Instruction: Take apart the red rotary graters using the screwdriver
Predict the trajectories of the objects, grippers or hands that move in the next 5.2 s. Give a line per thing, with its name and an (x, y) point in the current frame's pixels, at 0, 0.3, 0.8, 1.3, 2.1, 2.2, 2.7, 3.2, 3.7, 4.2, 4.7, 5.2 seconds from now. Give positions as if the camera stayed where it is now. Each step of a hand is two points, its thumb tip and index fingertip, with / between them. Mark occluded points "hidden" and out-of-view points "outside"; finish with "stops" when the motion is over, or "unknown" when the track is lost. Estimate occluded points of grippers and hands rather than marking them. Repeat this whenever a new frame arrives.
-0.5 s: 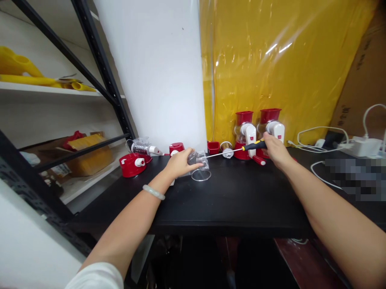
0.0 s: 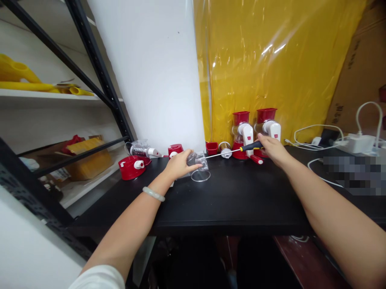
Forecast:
right hand: (257, 134)/(256, 142) (263, 131)/(258, 139) (260, 132)/(258, 140) (258, 133)/(258, 141) (261, 132)/(258, 142) (257, 135)/(259, 140) (257, 137)/(260, 137) (260, 137)/(261, 136) (262, 135)/(260, 137) (260, 134)/(258, 141) stops

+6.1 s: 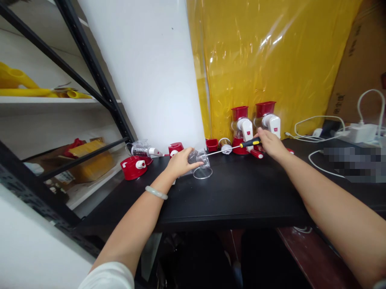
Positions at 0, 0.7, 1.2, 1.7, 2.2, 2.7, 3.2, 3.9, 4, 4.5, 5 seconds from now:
black and yellow screwdriver: (239, 146) (239, 144) (239, 144) (238, 144) (239, 145) (239, 144) (239, 145) (241, 144) (242, 144) (246, 142) (249, 136)
clear plastic grater housing: (200, 162) (200, 162) (199, 162) (200, 162) (199, 162) (199, 162) (198, 162) (196, 152) (196, 151) (197, 151) (199, 153)
left hand: (203, 164)/(196, 151) (203, 164)/(196, 151) (203, 164)/(196, 151) (203, 164)/(196, 151) (203, 164)/(196, 151) (203, 164)/(196, 151) (203, 164)/(195, 151) (201, 160)/(194, 142) (201, 160)/(194, 142) (202, 160)/(194, 142) (204, 162)/(196, 144)
right hand: (256, 129)/(255, 138) (259, 133)/(261, 127) (261, 133)/(262, 127) (259, 129)/(258, 131) (260, 128)/(259, 132) (260, 125)/(258, 133) (256, 128)/(257, 138) (256, 133)/(258, 135) (257, 133)/(259, 134) (264, 131)/(267, 131) (268, 129)/(274, 129)

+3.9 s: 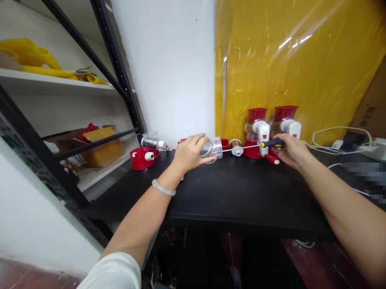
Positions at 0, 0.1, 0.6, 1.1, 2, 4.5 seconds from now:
black and yellow screwdriver: (257, 146) (257, 146) (262, 145) (266, 139) (260, 140) (259, 145)
clear plastic grater housing: (210, 149) (211, 148) (212, 148) (214, 150) (213, 153) (215, 159)
left hand: (214, 157)/(208, 138) (215, 157)/(209, 138) (216, 158)/(210, 138) (218, 161)/(212, 140) (218, 162)/(212, 142) (221, 166)/(214, 147)
right hand: (275, 136)/(277, 138) (276, 136)/(278, 138) (284, 135)/(289, 135) (290, 134)/(297, 134) (283, 131)/(285, 135) (291, 127)/(279, 141)

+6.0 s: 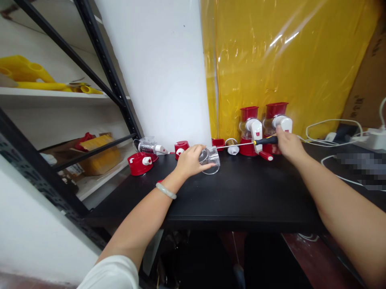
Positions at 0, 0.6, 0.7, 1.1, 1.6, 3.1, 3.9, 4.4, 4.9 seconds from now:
right hand: (274, 128)/(272, 139) (273, 129)/(272, 135) (273, 135)/(276, 126) (271, 130)/(273, 134) (272, 130)/(274, 132) (268, 134)/(273, 131) (271, 131)/(270, 137) (271, 131)/(270, 135) (269, 127)/(267, 139)

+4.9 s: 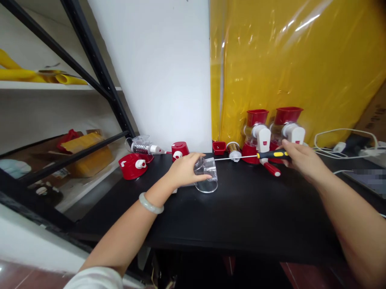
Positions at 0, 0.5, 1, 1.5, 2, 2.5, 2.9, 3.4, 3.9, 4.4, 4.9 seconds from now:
black and yellow screwdriver: (253, 157) (261, 159) (262, 165) (259, 159) (254, 154) (271, 152) (263, 151) (262, 157) stops
clear plastic grater housing: (205, 173) (210, 169) (212, 170) (210, 171) (204, 168) (202, 165) (209, 169) (212, 166) (202, 163) (205, 168) (208, 171)
left hand: (210, 177)/(206, 157) (213, 176)/(216, 158) (213, 179)/(217, 158) (212, 178)/(214, 157) (209, 175)/(212, 155) (201, 174)/(214, 167) (220, 177)/(220, 180) (222, 175)/(226, 176) (207, 170)/(205, 150) (210, 175)/(206, 155) (212, 178)/(207, 159)
right hand: (282, 141)/(276, 152) (289, 142)/(279, 149) (291, 147)/(274, 155) (278, 153)/(277, 147) (280, 152)/(276, 148) (305, 142)/(306, 146) (281, 144)/(284, 144) (284, 147)/(288, 149) unknown

